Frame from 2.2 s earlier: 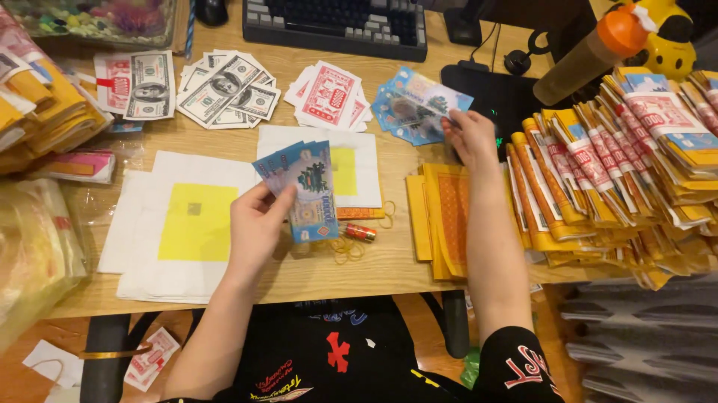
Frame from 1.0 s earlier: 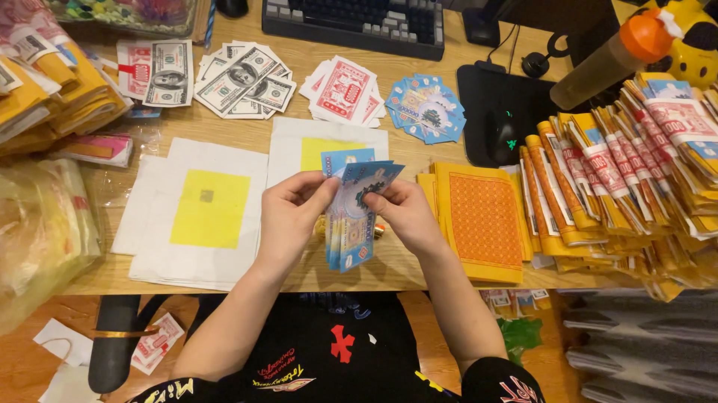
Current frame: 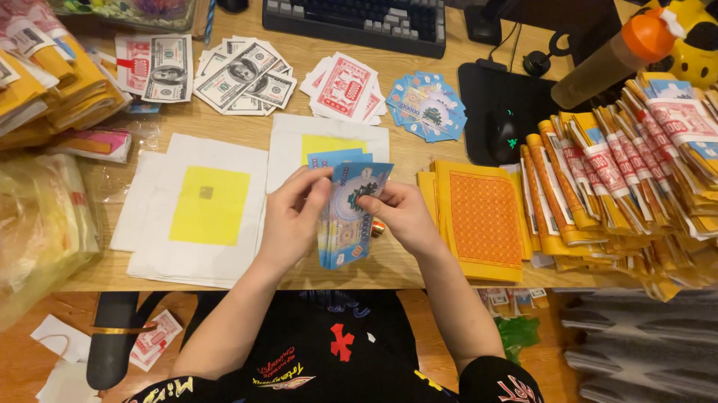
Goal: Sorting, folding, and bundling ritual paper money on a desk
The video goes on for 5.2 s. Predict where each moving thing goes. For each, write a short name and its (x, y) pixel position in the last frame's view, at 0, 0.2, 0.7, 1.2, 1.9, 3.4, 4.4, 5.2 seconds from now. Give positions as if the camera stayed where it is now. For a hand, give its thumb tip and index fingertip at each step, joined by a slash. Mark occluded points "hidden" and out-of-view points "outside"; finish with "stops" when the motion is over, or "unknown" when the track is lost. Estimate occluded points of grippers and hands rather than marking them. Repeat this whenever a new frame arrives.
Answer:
bunch of blue paper banknotes: (339, 201) (336, 202) (330, 196) (316, 176) (279, 156) (311, 182) (331, 190) (334, 191)
small set of blue paper banknotes: (358, 210) (352, 214) (356, 205) (351, 215) (326, 262) (442, 101) (357, 189) (360, 193)
left hand: (326, 180)/(338, 171) (337, 190)/(337, 185) (328, 179)/(281, 130) (313, 162)/(325, 157) (315, 182)/(321, 145) (305, 176)/(269, 132) (331, 184)/(318, 192) (310, 171)/(301, 149)
right hand: (357, 198)/(353, 194) (352, 199)/(351, 192) (363, 189)/(366, 180) (364, 206)/(364, 176) (334, 257)/(335, 246) (462, 82)/(465, 90) (356, 189)/(354, 192) (365, 192)/(363, 193)

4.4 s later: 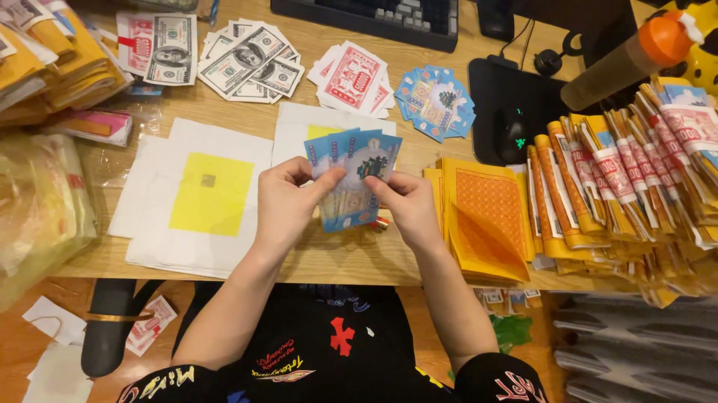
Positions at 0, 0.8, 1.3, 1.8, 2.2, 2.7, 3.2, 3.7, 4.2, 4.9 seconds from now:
bunch of blue paper banknotes: (339, 179) (343, 180) (332, 187) (326, 181) (327, 177) (327, 165) (195, 45) (181, 27) (170, 12) (160, 43)
small set of blue paper banknotes: (366, 179) (368, 184) (355, 195) (363, 186) (372, 179) (366, 186) (466, 145) (542, 84) (468, 97) (362, 104)
left hand: (339, 173)/(325, 181) (320, 158)/(311, 135) (332, 171)/(325, 167) (336, 172)/(329, 167) (333, 167)/(331, 163) (339, 173)/(336, 166) (180, 7)/(175, 1) (178, 32)/(178, 31) (190, 39)/(192, 31) (369, 60)/(386, 61)
right hand: (365, 180)/(361, 183) (373, 183)/(370, 184) (356, 189)/(355, 187) (368, 186)/(367, 181) (387, 185)/(386, 179) (371, 179)/(371, 172) (473, 148)/(478, 140) (544, 87)/(546, 76) (475, 91)/(478, 84) (367, 102)/(362, 84)

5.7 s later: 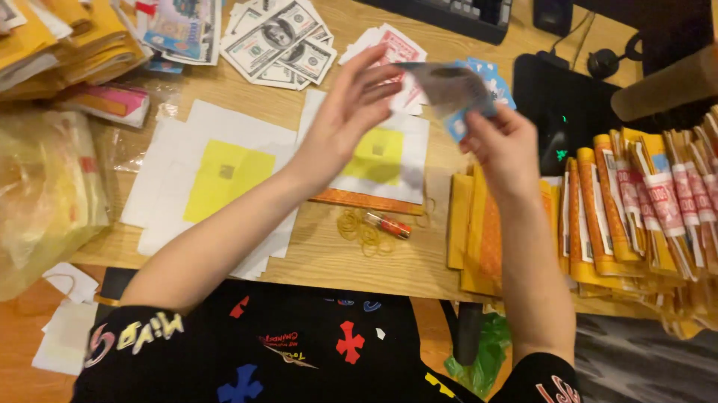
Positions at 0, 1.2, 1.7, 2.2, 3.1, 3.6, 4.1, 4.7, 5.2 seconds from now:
small set of blue paper banknotes: (451, 94) (507, 135) stops
stack of orange and white joss paper sheets: (370, 157) (366, 155) (372, 156) (375, 132) (385, 116) (442, 131) (434, 163) (467, 207) (435, 249)
left hand: (389, 104)/(385, 48) (339, 187)/(350, 175) (335, 170)/(335, 166) (362, 160)/(390, 139) (378, 120)/(384, 113) (412, 143)/(413, 104) (415, 144)/(417, 125) (449, 191)/(477, 146) (377, 225)/(421, 231)
right hand: (468, 118)/(469, 116) (411, 218)/(399, 179) (422, 187)/(406, 177) (421, 136)/(414, 130) (422, 133)/(416, 125) (438, 142)/(453, 117) (423, 153)/(427, 136) (446, 197)/(456, 191) (439, 240)/(433, 220)

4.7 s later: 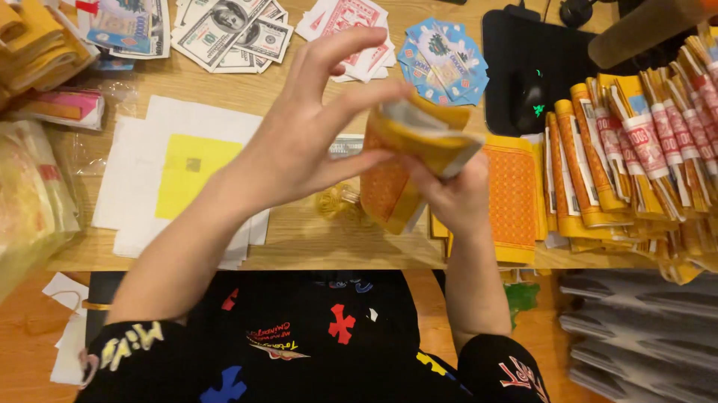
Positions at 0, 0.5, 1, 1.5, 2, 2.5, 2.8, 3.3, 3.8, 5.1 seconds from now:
stack of orange and white joss paper sheets: (409, 157) (377, 197) (339, 185) (340, 223) (377, 270) (378, 178) (473, 149) (483, 148) (421, 140) (361, 131)
imitation hundred-dollar bill: (348, 146) (348, 146) (348, 146) (348, 146) (348, 146) (348, 146) (338, 165) (333, 162) (406, 146) (361, 131)
left hand: (396, 146)/(405, 89) (326, 188)/(367, 187) (274, 209)/(279, 201) (287, 244)/(298, 219) (349, 247)/(374, 213) (367, 189)/(360, 150) (337, 145)/(339, 129) (342, 161)/(333, 141) (398, 141)/(391, 141) (351, 138)/(353, 118)
right hand: (407, 158)/(417, 151) (394, 198)/(385, 178) (463, 164)/(402, 137) (393, 223)/(392, 194) (405, 219)/(384, 228) (379, 163)/(388, 135) (479, 131)/(487, 111) (488, 128)/(496, 111) (459, 121)/(446, 101) (378, 88)/(355, 87)

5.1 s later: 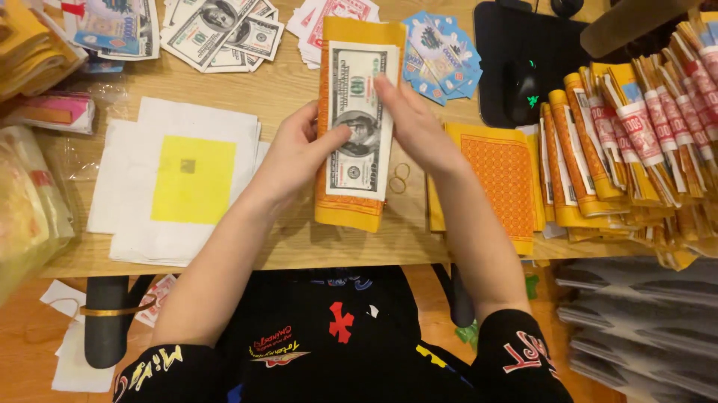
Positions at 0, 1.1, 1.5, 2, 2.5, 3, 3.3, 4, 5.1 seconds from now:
small set of blue paper banknotes: (440, 56) (340, 103) (281, 110) (218, 83) (216, 79) (270, 98) (263, 87) (242, 54) (338, 142)
stack of orange and white joss paper sheets: (359, 123) (303, 118) (279, 135) (254, 142) (255, 148) (272, 150) (281, 132) (260, 126) (307, 163)
imitation hundred-dollar bill: (360, 121) (282, 119) (237, 131) (189, 120) (184, 117) (216, 120) (211, 83) (214, 112) (285, 180)
red and white paper notes: (340, 11) (340, 11) (340, 11) (337, 26) (335, 15) (344, 9) (323, 144) (301, 120) (327, 188)
left hand: (349, 130)/(350, 110) (298, 133)/(303, 110) (275, 146)/(278, 125) (245, 158)/(250, 137) (246, 159)/(250, 143) (264, 152)/(270, 123) (274, 133)/(273, 100) (270, 141)/(242, 113) (311, 171)/(299, 138)
right hand: (374, 78)/(351, 79) (365, 134)/(348, 105) (327, 160)/(302, 127) (372, 39)/(348, 26) (363, 3)/(357, 2) (380, 9)/(393, 12) (337, 128)/(297, 98) (311, 163)/(305, 130) (318, 186)/(323, 160)

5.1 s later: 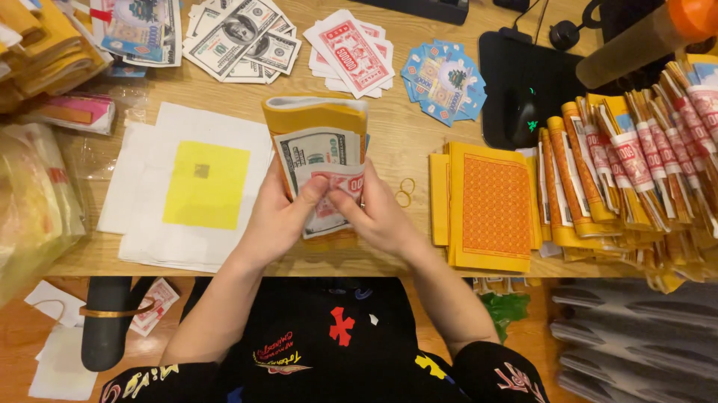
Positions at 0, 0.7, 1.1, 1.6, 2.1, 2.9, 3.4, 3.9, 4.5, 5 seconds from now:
small set of blue paper banknotes: (366, 146) (373, 181) hidden hidden hidden hidden hidden hidden (415, 58) hidden
stack of orange and white joss paper sheets: (321, 168) (332, 198) (372, 233) (364, 241) (343, 194) (356, 155) (427, 154) (355, 128) (361, 90) outside
imitation hundred-dollar bill: (320, 177) (327, 201) (367, 236) (356, 242) (344, 194) (384, 182) (411, 174) (354, 141) (359, 108) hidden
red and white paper notes: (340, 193) (340, 220) (380, 253) (372, 264) (359, 216) (385, 199) (403, 188) (372, 162) (408, 140) hidden
yellow rubber band: (407, 186) (418, 184) (413, 189) (406, 196) (398, 204) (398, 188) (329, 154) (367, 163) (391, 141) hidden
left hand: (325, 175)/(315, 144) (336, 193)/(331, 190) (381, 226)/(371, 221) (372, 230)/(366, 228) (347, 185)/(342, 177) (397, 202)/(398, 202) (309, 153)/(318, 164) (339, 111)/(348, 89) (356, 135)/(355, 110) unknown
right hand: (331, 191)/(336, 166) (420, 176)/(420, 176) (385, 223)/(389, 193) (381, 239)/(378, 247) (399, 202)/(395, 162) (377, 169)/(386, 147) (426, 167)/(445, 153) (396, 167)/(385, 149) (397, 177)/(399, 148) outside

